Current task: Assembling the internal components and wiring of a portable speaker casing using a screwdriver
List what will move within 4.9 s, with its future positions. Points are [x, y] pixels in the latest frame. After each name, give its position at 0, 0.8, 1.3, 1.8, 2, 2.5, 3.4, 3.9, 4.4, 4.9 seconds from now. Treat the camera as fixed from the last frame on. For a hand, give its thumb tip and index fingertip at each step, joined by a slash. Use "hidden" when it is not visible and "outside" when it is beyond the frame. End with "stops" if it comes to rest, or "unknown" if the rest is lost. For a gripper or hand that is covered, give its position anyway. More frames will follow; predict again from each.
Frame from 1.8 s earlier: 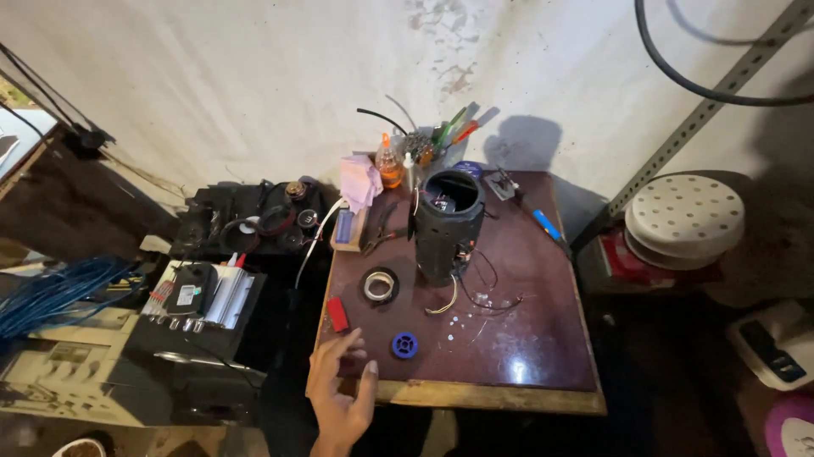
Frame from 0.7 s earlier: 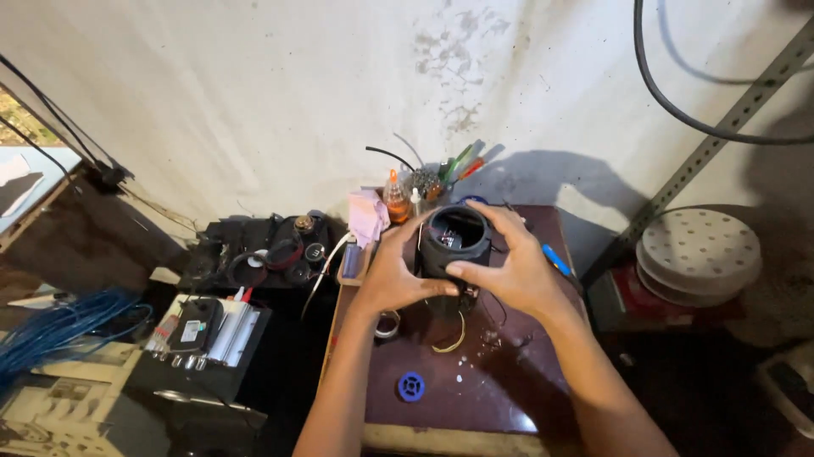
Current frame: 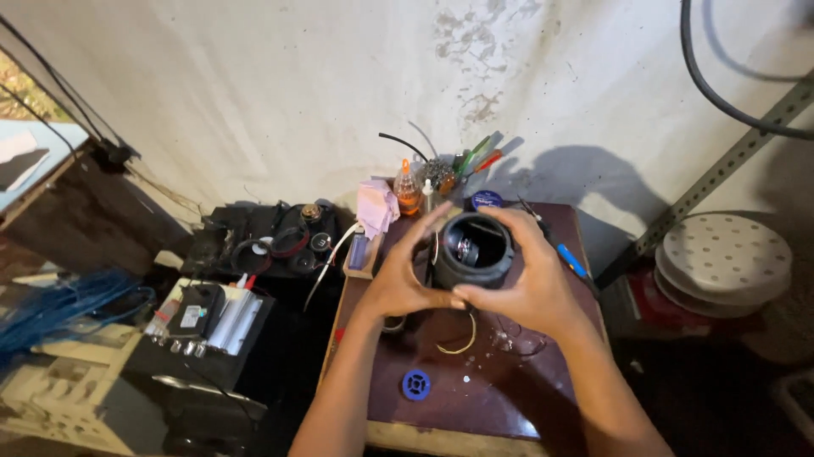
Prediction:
black cylindrical speaker casing: [472, 260] [493, 279] [494, 279] [490, 280] [493, 284] [492, 287] [495, 286] [493, 284] [458, 254] [463, 253]
left hand: [467, 304]/[453, 206] [492, 321]/[479, 238] [495, 314]/[472, 239] [489, 314]/[472, 240] [491, 318]/[476, 245] [490, 320]/[475, 246] [492, 320]/[478, 247] [492, 316]/[475, 245] [472, 280]/[442, 224] [463, 281]/[429, 206]
right hand: [456, 289]/[480, 208] [482, 323]/[515, 239] [490, 319]/[527, 240] [491, 324]/[527, 267] [483, 324]/[504, 270] [479, 326]/[504, 279] [477, 325]/[502, 279] [483, 334]/[528, 265] [487, 311]/[518, 231] [532, 264]/[528, 238]

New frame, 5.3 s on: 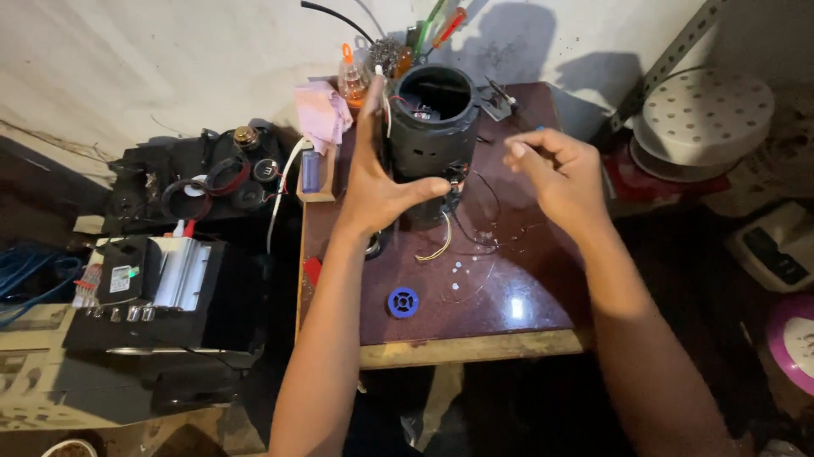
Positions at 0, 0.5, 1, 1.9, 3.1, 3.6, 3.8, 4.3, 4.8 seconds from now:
black cylindrical speaker casing: [430, 142] [433, 139] [434, 139] [439, 144] [463, 169] [446, 157] [446, 160] [440, 153] [439, 154]
clear screwdriver with red collar: hidden hidden hidden hidden hidden hidden [433, 34] [600, 54] [550, 197]
left hand: [444, 180]/[375, 77] [451, 179]/[386, 79] [464, 190]/[370, 66] [451, 200]/[388, 75] [474, 236]/[440, 125] [463, 212]/[437, 121] [462, 212]/[427, 106] [451, 197]/[417, 88] [455, 202]/[422, 100]
right hand: [517, 148]/[509, 145] [573, 185]/[574, 171] [528, 188]/[525, 178] [521, 178]/[531, 178] [429, 56]/[422, 57] [441, 40]/[430, 47] [447, 20]/[445, 25] [667, 76]/[680, 84] [613, 223]/[622, 232]

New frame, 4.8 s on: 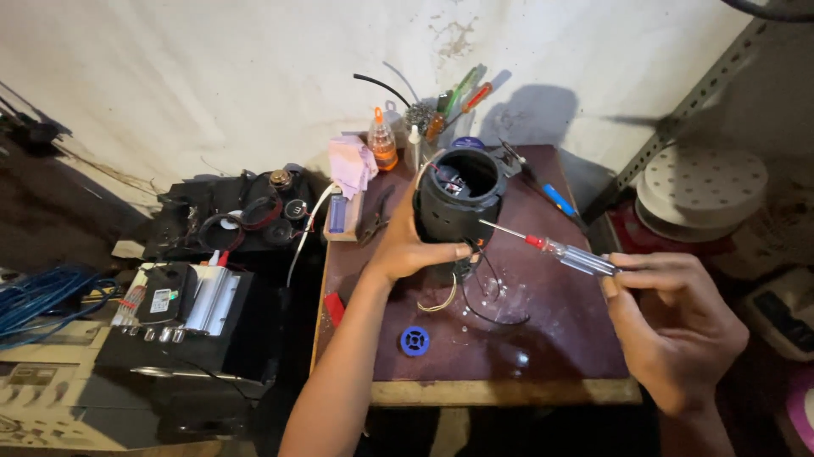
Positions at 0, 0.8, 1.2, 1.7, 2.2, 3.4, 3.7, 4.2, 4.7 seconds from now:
clear screwdriver with red collar: [553, 249] [537, 238] [512, 228] [510, 227] [509, 226] [516, 223] [523, 226] stops
left hand: [469, 249]/[444, 160] [457, 237]/[446, 160] [441, 219]/[440, 163] [440, 218]/[441, 163] [445, 219]/[443, 154] [473, 239]/[443, 146] stops
right hand: [609, 275]/[617, 283] [536, 245]/[529, 229] [511, 227]/[500, 254] [503, 238]/[518, 228] [501, 233]/[509, 217] [507, 236]/[527, 219] [512, 233]/[539, 236] [508, 238]/[538, 237] [504, 241]/[531, 235]

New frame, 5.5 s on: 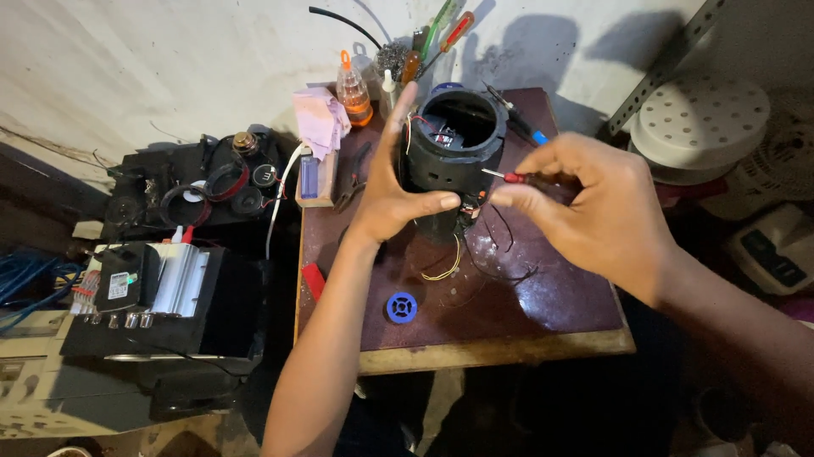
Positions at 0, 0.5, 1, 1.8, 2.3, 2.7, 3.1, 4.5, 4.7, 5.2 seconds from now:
black cylindrical speaker casing: [450, 156] [452, 157] [451, 157] [452, 157] [450, 167] [447, 168] [451, 166] [449, 162] [448, 161] [471, 150]
clear screwdriver with red collar: [524, 179] [513, 178] [514, 175] [518, 174] [553, 189] [560, 206] [608, 217] [504, 249] [517, 247] [549, 246]
left hand: [458, 197]/[411, 85] [455, 197]/[411, 87] [456, 196]/[412, 86] [457, 197]/[414, 86] [455, 206]/[406, 83] [457, 209]/[407, 85] [453, 207]/[406, 86] [455, 197]/[412, 92] [457, 197]/[407, 91] [485, 195]/[404, 62]
right hand: [497, 193]/[524, 190] [498, 187]/[513, 187] [503, 189]/[515, 176] [508, 179]/[517, 195] [513, 180]/[524, 185] [506, 192]/[512, 174] [542, 212]/[550, 187] [478, 246]/[486, 258] [506, 249]/[512, 240] [553, 163]/[535, 151]

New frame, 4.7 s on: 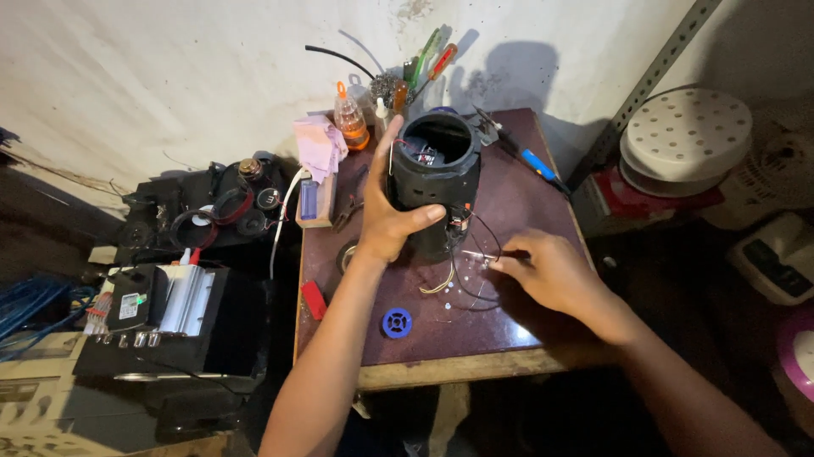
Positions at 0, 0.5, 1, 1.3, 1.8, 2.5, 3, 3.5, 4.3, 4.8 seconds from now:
black cylindrical speaker casing: [432, 182] [449, 171] [491, 176] [423, 159] [396, 167] [408, 174] [410, 167] [409, 164] [417, 175] [417, 175]
clear screwdriver with red collar: [499, 260] [518, 257] [518, 257] [518, 257] [518, 257] [502, 257] [503, 233] [510, 238] stops
left hand: [442, 214]/[394, 119] [467, 212]/[387, 94] [494, 227]/[487, 131] [450, 175]/[400, 113] [416, 179]/[386, 142] [419, 198]/[406, 157] [422, 194]/[399, 149] [419, 192]/[401, 146] [365, 249]/[338, 212] [405, 341]/[412, 314]
right hand: [497, 263]/[502, 255] [534, 180]/[518, 169] [524, 176]/[503, 175] [492, 193]/[486, 190] [483, 219]/[473, 216] [506, 270]/[510, 253] [517, 242]/[514, 231] [454, 335]/[446, 312] [469, 334]/[468, 340] [494, 311]/[481, 298]

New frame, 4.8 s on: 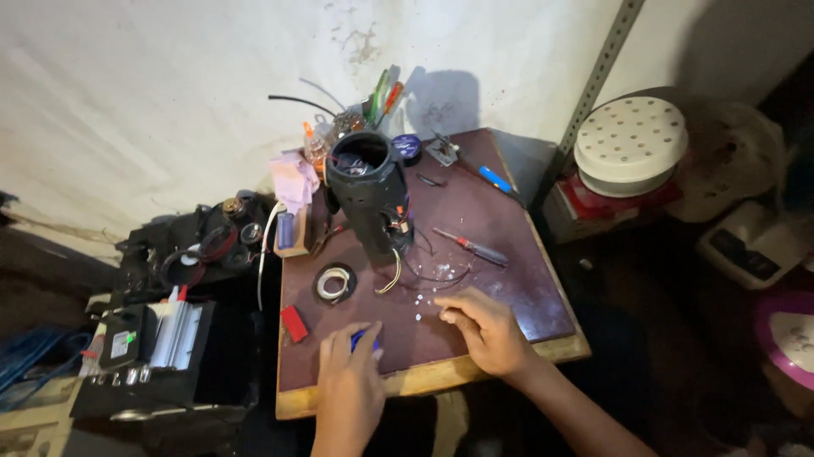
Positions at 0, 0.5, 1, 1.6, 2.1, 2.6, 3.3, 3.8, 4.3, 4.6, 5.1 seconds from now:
blue solder spool: [365, 340] [425, 291] [418, 296] [419, 296] [421, 296] [423, 296] [431, 309] [423, 300] stops
left hand: [375, 350]/[379, 324] [436, 302]/[418, 280] [430, 302]/[410, 284] [420, 305]/[409, 286] [416, 308]/[407, 283] [412, 309]/[408, 277] [432, 322]/[418, 278] [419, 311]/[410, 280] stops
right hand: [449, 313]/[436, 303] [449, 298]/[443, 296] [434, 307]/[429, 299] [429, 307]/[425, 301] [433, 308]/[428, 301] [434, 301]/[435, 295] [429, 292]/[432, 284] [440, 310]/[436, 312] [430, 311]/[431, 312] [437, 309]/[437, 309] [436, 307]/[435, 305]

